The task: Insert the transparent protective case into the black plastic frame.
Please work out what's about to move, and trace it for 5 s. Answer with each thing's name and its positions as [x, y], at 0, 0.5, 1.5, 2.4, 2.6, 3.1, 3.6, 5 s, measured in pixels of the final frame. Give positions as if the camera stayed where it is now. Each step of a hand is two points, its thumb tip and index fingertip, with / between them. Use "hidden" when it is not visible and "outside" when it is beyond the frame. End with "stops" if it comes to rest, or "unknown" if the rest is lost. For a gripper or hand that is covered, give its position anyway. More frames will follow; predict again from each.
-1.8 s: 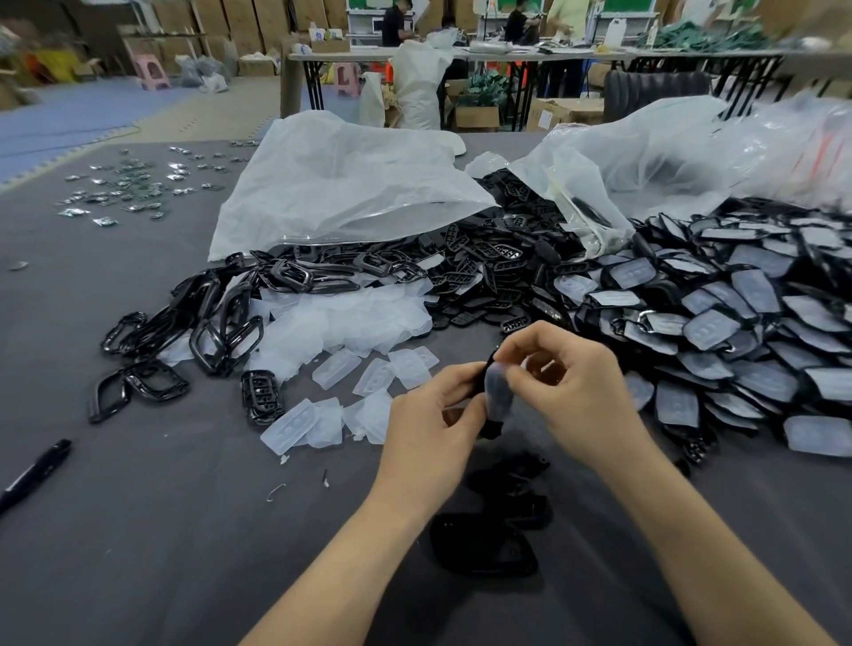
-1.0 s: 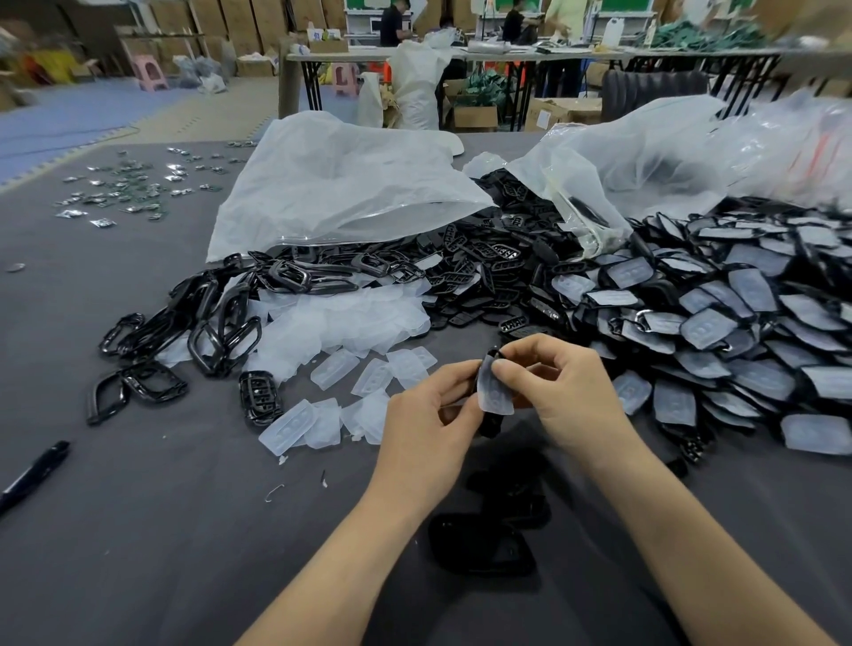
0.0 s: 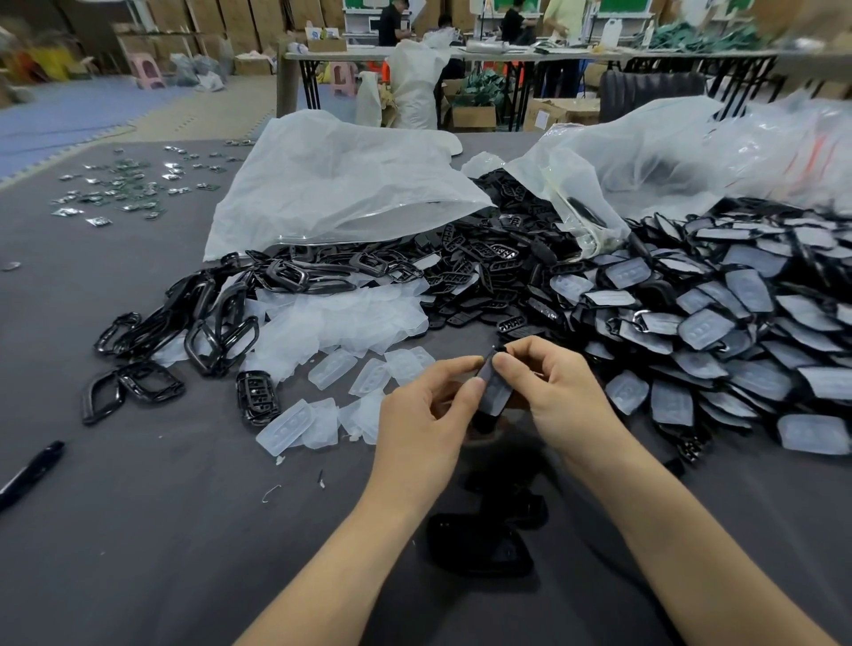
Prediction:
black key fob frame with buttons: [489, 392] [485, 396] [459, 392] [484, 389] [486, 384] [492, 380] [490, 373] [463, 382]
transparent protective case: [494, 388] [491, 391] [468, 394] [488, 388] [488, 383] [495, 379] [495, 372] [463, 382]
left hand: [477, 381]/[490, 360] [471, 382]/[493, 379] [453, 370]/[460, 400] [480, 388]/[495, 378] [491, 394]/[498, 377] [486, 395]/[497, 366] [477, 381]/[498, 364] [437, 373]/[448, 383]
right hand: [491, 356]/[489, 365] [492, 367]/[486, 374] [473, 372]/[467, 370] [494, 354]/[494, 364] [498, 351]/[497, 361] [504, 347]/[504, 357] [502, 340]/[504, 355] [479, 352]/[458, 373]

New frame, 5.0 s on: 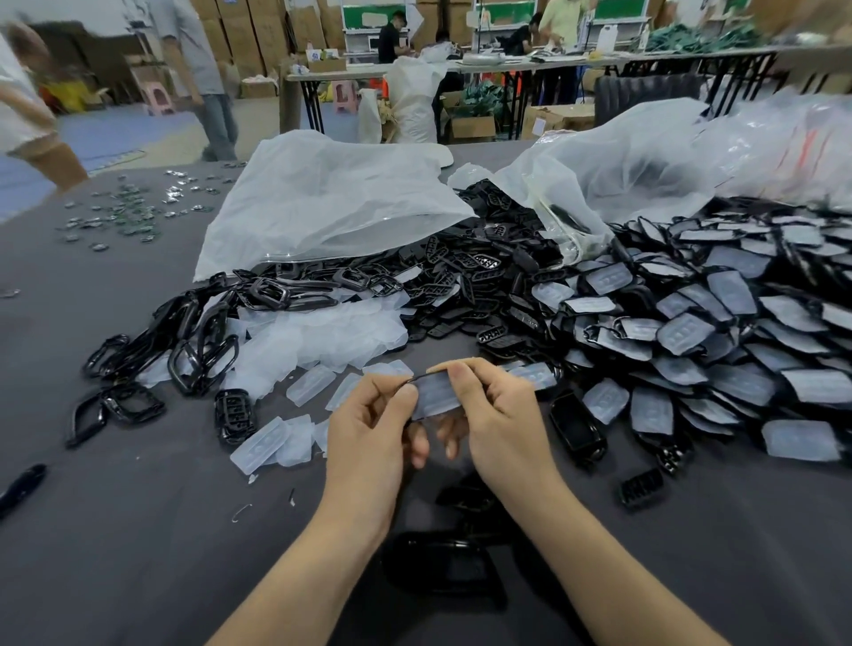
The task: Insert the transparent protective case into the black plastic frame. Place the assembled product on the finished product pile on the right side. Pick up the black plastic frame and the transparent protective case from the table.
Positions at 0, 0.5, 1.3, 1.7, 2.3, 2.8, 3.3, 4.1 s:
black key fob frame with buttons: [434, 396] [480, 418] [500, 401] [680, 247] hidden hidden hidden hidden
left hand: [409, 387]/[419, 397] [466, 430]/[475, 384] [485, 445]/[499, 406] [479, 415]/[485, 364] [455, 413]/[483, 406] [446, 408]/[476, 404] [449, 407]/[482, 408] [456, 409]/[492, 410]
right hand: [449, 364]/[428, 386] [467, 383]/[458, 383] [490, 369]/[487, 375] [671, 234]/[672, 248] [449, 273]/[444, 267] [411, 284]/[391, 281] [415, 254]/[411, 248] [388, 251]/[389, 252]

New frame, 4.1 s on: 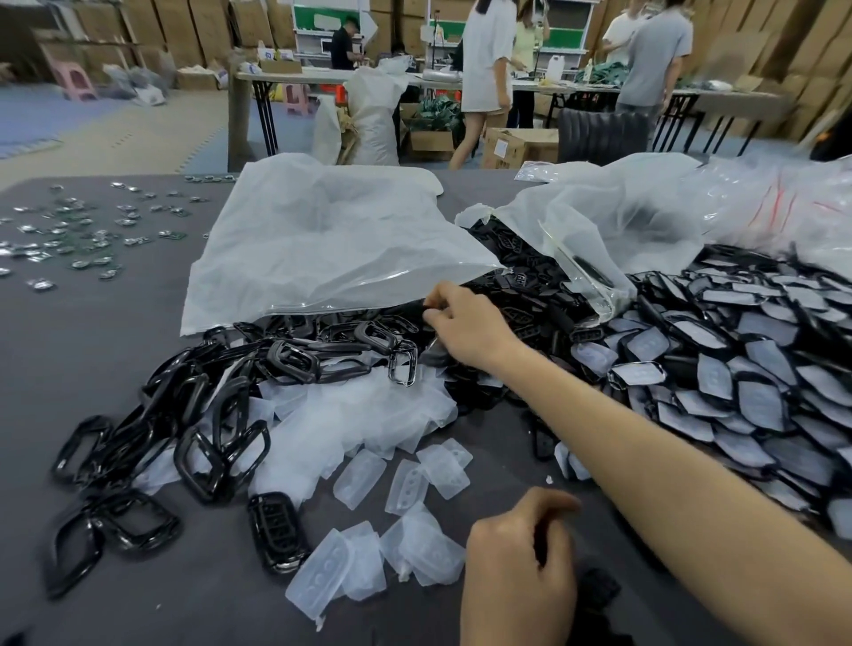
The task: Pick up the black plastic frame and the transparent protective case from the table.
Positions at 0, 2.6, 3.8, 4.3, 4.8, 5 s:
glossy black plastic frame: hidden [841, 513] [570, 466] [540, 450] [503, 449] [495, 447]
black button insert: hidden hidden hidden hidden [562, 408] [565, 433]
left hand: [557, 517]/[594, 515] [655, 362]/[664, 313] [429, 383]/[464, 373] [550, 496]/[535, 463] [492, 465]/[500, 460] [487, 457]/[481, 460]
right hand: [426, 309]/[425, 309] [812, 492]/[802, 499] [570, 445]/[579, 454] [535, 452]/[556, 468] [548, 417]/[572, 400] [553, 425]/[566, 435]

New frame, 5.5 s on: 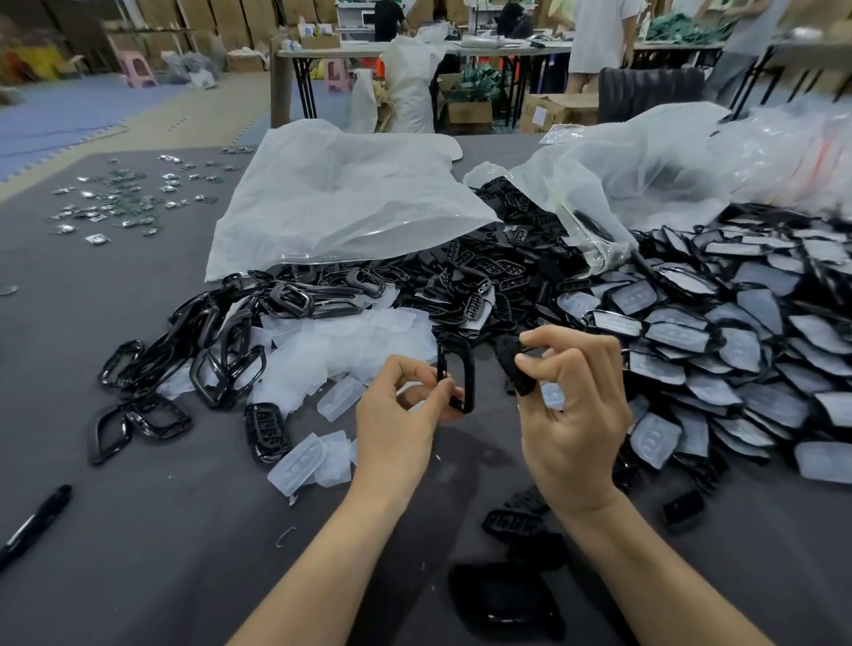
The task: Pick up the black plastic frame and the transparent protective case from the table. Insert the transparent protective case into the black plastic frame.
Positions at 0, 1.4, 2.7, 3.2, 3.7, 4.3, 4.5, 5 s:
glossy black plastic frame: [455, 373] [445, 367] [487, 369] [481, 369] [369, 336] [401, 365] [403, 367] [410, 362]
black button insert: [514, 362] [476, 368] [489, 372] [484, 367] [373, 336] [403, 365] [405, 367] [411, 361]
transparent protective case: hidden hidden hidden hidden [413, 406] [413, 406] [420, 401] [505, 371]
left hand: [449, 382]/[433, 390] [441, 377]/[424, 338] [473, 391]/[478, 370] [468, 386]/[475, 366] [346, 337]/[365, 311] [382, 350]/[391, 342] [384, 355]/[398, 344] [401, 354]/[401, 338]
right hand: [527, 352]/[521, 368] [476, 366]/[485, 365] [487, 367]/[502, 371] [472, 377]/[484, 377] [416, 440]/[412, 390] [418, 417]/[420, 402] [435, 414]/[436, 418] [510, 341]/[505, 360]

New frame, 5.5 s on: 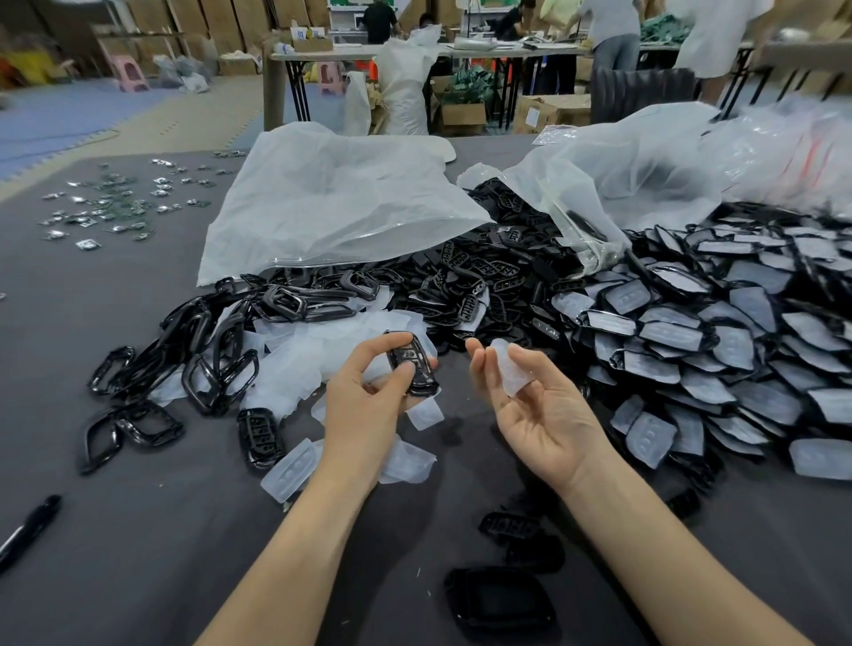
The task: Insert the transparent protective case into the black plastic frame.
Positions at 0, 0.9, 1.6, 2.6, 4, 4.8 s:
glossy black plastic frame: [413, 365] [421, 369] [440, 379] [457, 394] [471, 394] [493, 388]
black button insert: [414, 364] [421, 366] [440, 376] hidden hidden hidden
transparent protective case: [510, 366] [474, 376] [473, 373] [464, 396] [471, 395] [492, 393]
left hand: [409, 362]/[415, 337] [423, 369]/[401, 319] [442, 385]/[433, 370] [470, 392]/[449, 359] [455, 385]/[470, 355] [504, 411]/[513, 382]
right hand: [506, 345]/[480, 340] [474, 352]/[458, 364] [477, 356]/[494, 366] [465, 375]/[468, 373] [478, 376]/[479, 370] [494, 382]/[491, 373]

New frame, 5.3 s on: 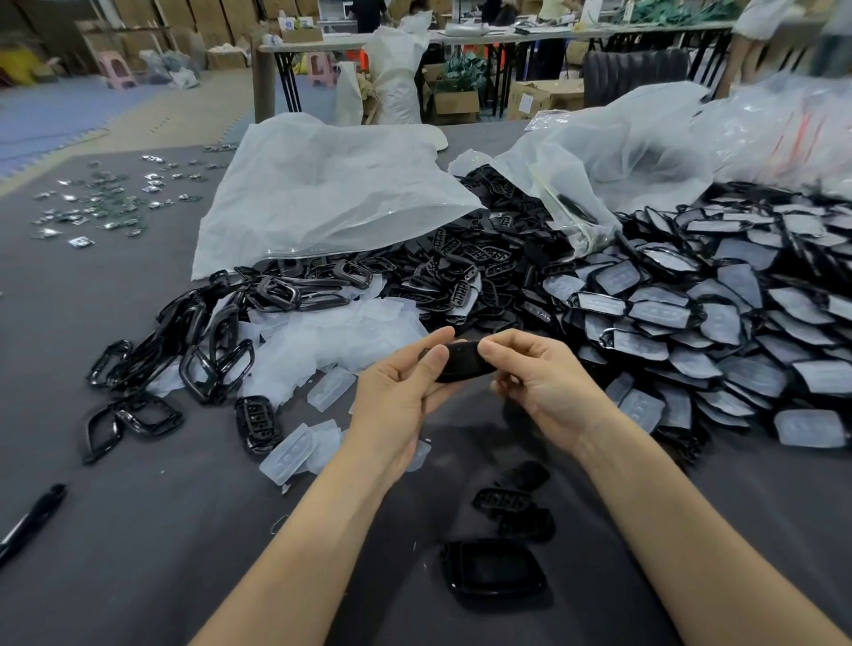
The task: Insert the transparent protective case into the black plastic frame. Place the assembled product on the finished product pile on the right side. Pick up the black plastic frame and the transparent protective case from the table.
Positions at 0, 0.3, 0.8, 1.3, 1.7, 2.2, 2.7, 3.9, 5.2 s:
glossy black plastic frame: [458, 361] [469, 360] [455, 347] [545, 315] hidden hidden hidden hidden hidden
black button insert: [459, 361] [469, 360] [455, 347] [545, 315] hidden hidden hidden hidden hidden
black button insert: hidden hidden hidden hidden hidden hidden [504, 334] [509, 374] [494, 356]
left hand: [443, 351]/[454, 331] [442, 360]/[451, 326] [429, 346]/[424, 317] [434, 353]/[424, 312] [401, 371]/[403, 360] [399, 371]/[416, 356] [389, 358]/[405, 335] [342, 284]/[352, 281] [461, 380]/[450, 386]
right hand: [475, 346]/[475, 354] [488, 342]/[481, 348] [488, 352]/[492, 354] [563, 325]/[578, 332] [688, 300]/[692, 301] [503, 337]/[507, 325] [508, 335]/[499, 324] [497, 379]/[484, 375] [507, 349]/[501, 349]

